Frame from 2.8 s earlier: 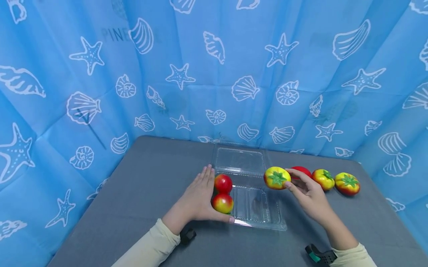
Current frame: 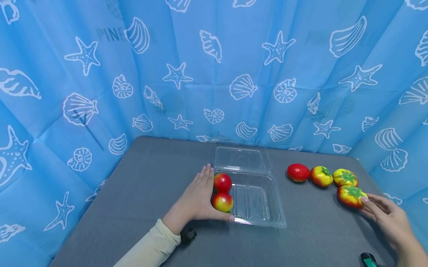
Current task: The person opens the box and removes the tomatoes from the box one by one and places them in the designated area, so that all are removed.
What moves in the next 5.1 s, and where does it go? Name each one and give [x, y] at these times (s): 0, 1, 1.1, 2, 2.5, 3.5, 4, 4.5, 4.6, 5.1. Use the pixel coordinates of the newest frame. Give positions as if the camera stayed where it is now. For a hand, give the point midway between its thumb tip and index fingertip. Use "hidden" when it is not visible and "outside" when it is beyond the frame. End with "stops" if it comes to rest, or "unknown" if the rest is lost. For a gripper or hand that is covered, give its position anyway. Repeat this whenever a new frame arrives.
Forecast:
right hand: [369, 196] [373, 198] [374, 199] [378, 199] [375, 188] [277, 178] [251, 190] [238, 195] [237, 196] [235, 199]

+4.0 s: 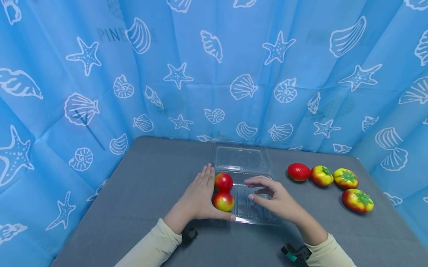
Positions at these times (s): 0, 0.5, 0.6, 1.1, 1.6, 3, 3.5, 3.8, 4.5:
right hand: [252, 190] [239, 195] [238, 196] [236, 198] stops

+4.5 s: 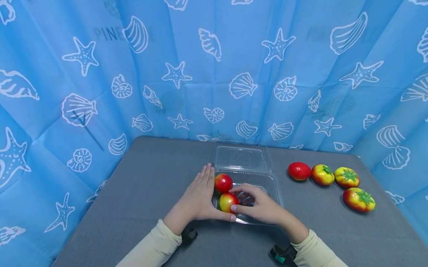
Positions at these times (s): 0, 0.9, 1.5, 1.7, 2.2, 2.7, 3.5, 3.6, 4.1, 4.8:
mostly yellow tomato: [229, 203] [230, 200] [232, 195] [236, 191] [238, 189] [239, 190] [243, 188] [244, 188] [255, 185] [275, 182]
right hand: [235, 199] [237, 196] [242, 188] [245, 186] [247, 185] [248, 187] [252, 186] [253, 186] [265, 185] [282, 182]

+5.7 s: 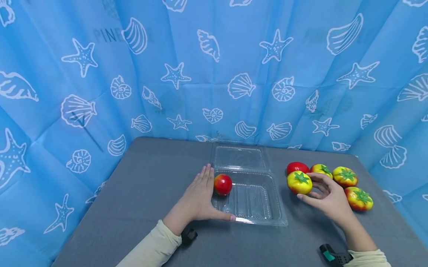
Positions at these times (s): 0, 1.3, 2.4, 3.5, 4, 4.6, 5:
mostly yellow tomato: [300, 183] [301, 189] [303, 190] [304, 192] stops
right hand: [307, 184] [309, 188] [311, 191] [310, 193] [310, 194] [312, 193] [313, 188]

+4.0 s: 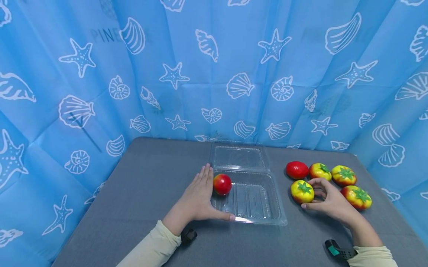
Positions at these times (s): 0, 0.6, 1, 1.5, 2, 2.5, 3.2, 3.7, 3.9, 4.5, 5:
right hand: [309, 193] [311, 192] [312, 187] [307, 176] [287, 171] [269, 172] [249, 176] [240, 180] [237, 183] [230, 186] [232, 187]

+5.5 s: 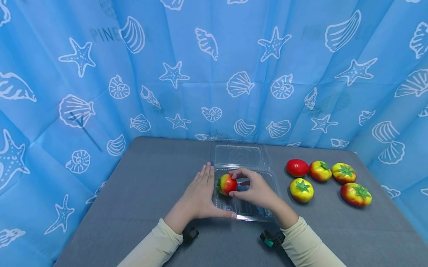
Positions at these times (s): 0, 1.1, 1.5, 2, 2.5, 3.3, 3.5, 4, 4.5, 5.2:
red tomato with yellow-green top: [227, 185] [229, 186] [229, 187] [229, 182] [234, 177] [256, 174] [266, 172] [290, 170] [314, 171] [327, 181]
right hand: [235, 186] [235, 186] [236, 186] [238, 182] [242, 178] [266, 175] [275, 173] [300, 174] [324, 175] [337, 184]

